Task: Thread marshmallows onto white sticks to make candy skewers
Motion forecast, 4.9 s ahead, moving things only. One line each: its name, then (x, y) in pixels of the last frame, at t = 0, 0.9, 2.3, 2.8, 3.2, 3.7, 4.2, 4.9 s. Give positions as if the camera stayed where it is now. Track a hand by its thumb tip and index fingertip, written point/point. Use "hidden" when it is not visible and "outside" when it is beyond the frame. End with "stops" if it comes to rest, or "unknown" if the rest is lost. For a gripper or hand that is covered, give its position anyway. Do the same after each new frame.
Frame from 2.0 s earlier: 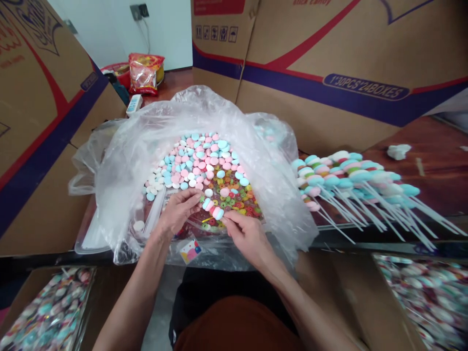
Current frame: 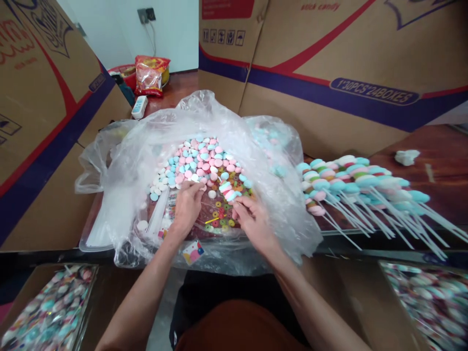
candy skewer with red gummy ring: (230, 194) (229, 198) (212, 211) (214, 211) (213, 210) stops
small pale pink marshmallow: (212, 194) (213, 195) (199, 197) (197, 197) (199, 196) (202, 195) (201, 195) (209, 196)
left hand: (201, 190)/(207, 186) (211, 194)/(214, 198) (196, 197)/(201, 195) (199, 197)/(200, 194) (201, 198)/(203, 193) (202, 196)/(205, 192) (202, 196)/(205, 190) (206, 198)/(210, 193)
right hand: (232, 202)/(233, 214) (234, 208)/(232, 217) (222, 218)/(219, 226) (224, 219)/(220, 228) (223, 219)/(221, 228) (220, 216)/(222, 227) (220, 216)/(220, 227) (218, 215)/(214, 222)

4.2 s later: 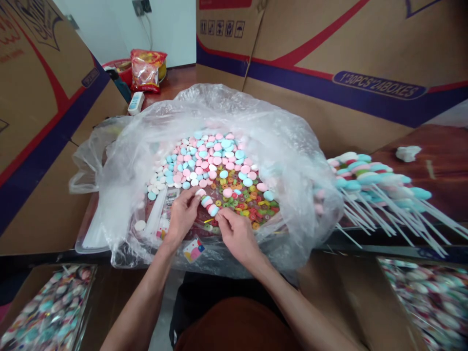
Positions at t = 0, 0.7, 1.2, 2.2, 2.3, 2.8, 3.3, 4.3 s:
small pale pink marshmallow: (200, 194) (208, 196) (210, 193) hidden hidden hidden hidden hidden
right hand: (219, 215)/(219, 227) (217, 214)/(214, 222) (230, 222)/(224, 226) (204, 244)/(200, 232) (187, 244)/(183, 232) (181, 213)/(174, 205) (172, 222)/(169, 206) (205, 202)/(204, 214)

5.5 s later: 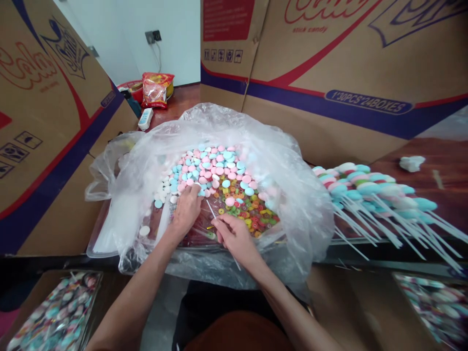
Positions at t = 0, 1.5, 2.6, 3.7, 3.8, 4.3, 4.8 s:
white skewer stick: (222, 232) (217, 228) (235, 218) (227, 223) (227, 223) (223, 220) (242, 214)
large blue and white marshmallow: hidden (206, 211) (231, 209) (221, 216) (221, 216) (219, 213) (239, 207)
yellow gummy ring: hidden hidden hidden (214, 206) (213, 205) (214, 207) (236, 200)
left hand: (199, 196)/(203, 192) (204, 213)/(209, 207) (223, 194)/(227, 194) (215, 208)/(219, 204) (212, 207)/(216, 202) (214, 205)/(207, 202) (218, 203)/(221, 199)
right hand: (214, 220)/(216, 234) (213, 222)/(219, 235) (234, 217)/(237, 229) (228, 222)/(230, 236) (227, 223)/(229, 236) (223, 222)/(220, 231) (239, 215)/(239, 227)

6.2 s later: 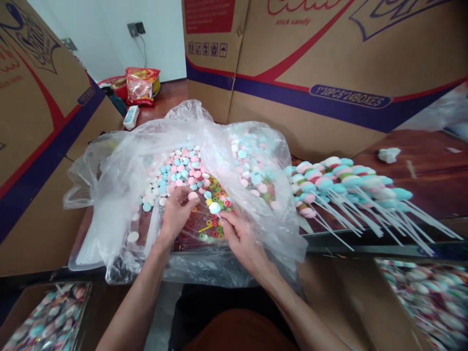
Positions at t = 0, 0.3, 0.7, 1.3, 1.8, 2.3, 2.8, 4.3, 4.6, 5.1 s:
white skewer stick: (220, 216) (216, 219) (210, 222) (210, 222) (222, 215) (237, 214) (214, 226) (211, 227) (208, 228) (225, 218)
large blue and white marshmallow: (214, 208) (211, 211) (204, 215) (205, 215) (219, 208) (233, 207) (210, 220) (206, 221) (203, 222) (221, 211)
yellow gummy ring: (210, 202) (205, 206) (199, 209) (201, 210) (216, 204) (230, 202) (206, 215) (202, 216) (208, 213) (218, 207)
pink and white marshmallow: (193, 196) (191, 198) (192, 199) (198, 205) (214, 200) (227, 196) (202, 210) (198, 211) (199, 215) (216, 202)
orange gummy ring: hidden hidden hidden hidden hidden hidden (196, 202) (192, 205) (200, 202) (214, 197)
left hand: (198, 198)/(195, 193) (197, 199)/(195, 197) (195, 201)/(196, 193) (198, 207)/(201, 200) (208, 203)/(212, 193) (210, 201)/(215, 201) (197, 200)/(199, 197) (194, 203)/(190, 201) (198, 207)/(190, 205) (203, 206)/(210, 200)
right hand: (222, 220)/(214, 217) (219, 223)/(210, 222) (214, 225)/(206, 229) (211, 223)/(211, 235) (223, 214)/(223, 226) (234, 213)/(235, 226) (214, 226)/(218, 239) (211, 225)/(213, 238) (208, 226)/(208, 237) (223, 217)/(223, 228)

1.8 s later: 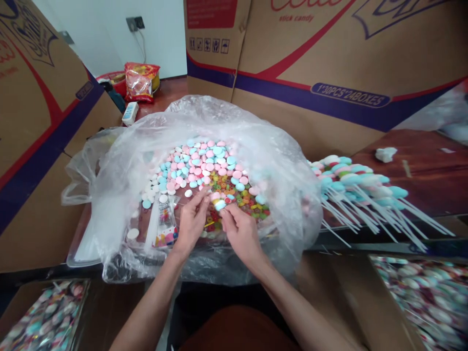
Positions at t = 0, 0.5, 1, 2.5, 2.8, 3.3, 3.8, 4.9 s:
white skewer stick: (223, 212) (237, 211) (215, 223) (212, 223) (208, 225) (225, 215) (220, 218) (211, 222)
large blue and white marshmallow: (220, 205) (234, 204) (210, 217) (206, 218) (204, 219) (222, 208) (217, 211) (206, 215)
yellow gummy ring: (217, 201) (231, 199) (207, 212) (203, 213) (209, 209) (219, 204) (214, 207) (202, 211)
pink and white marshmallow: (215, 197) (228, 193) (203, 207) (199, 208) (200, 212) (217, 199) (211, 202) (199, 207)
orange gummy ring: hidden hidden (196, 198) (193, 202) (201, 199) (215, 194) (208, 197) (194, 202)
left hand: (209, 200)/(213, 190) (210, 198)/(216, 199) (198, 197)/(200, 194) (195, 200)/(191, 198) (199, 204)/(191, 202) (204, 203)/(210, 197) (187, 190)/(187, 191) (191, 199)/(190, 193)
right hand: (224, 211)/(224, 223) (235, 210)/(236, 223) (214, 222)/(218, 235) (211, 222)/(213, 234) (209, 223)/(209, 234) (224, 214)/(223, 225) (220, 219)/(218, 228) (213, 223)/(207, 226)

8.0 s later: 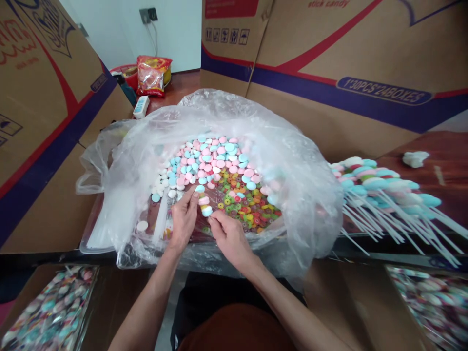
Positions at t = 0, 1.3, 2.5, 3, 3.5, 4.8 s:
left hand: (198, 193)/(201, 187) (200, 196)/(202, 191) (212, 204)/(218, 203) (224, 198)/(228, 200) (203, 191)/(208, 191) (202, 221)/(205, 223)
right hand: (212, 218)/(210, 229) (212, 217)/(212, 228) (377, 183)/(377, 181) (251, 199)/(240, 192) unknown

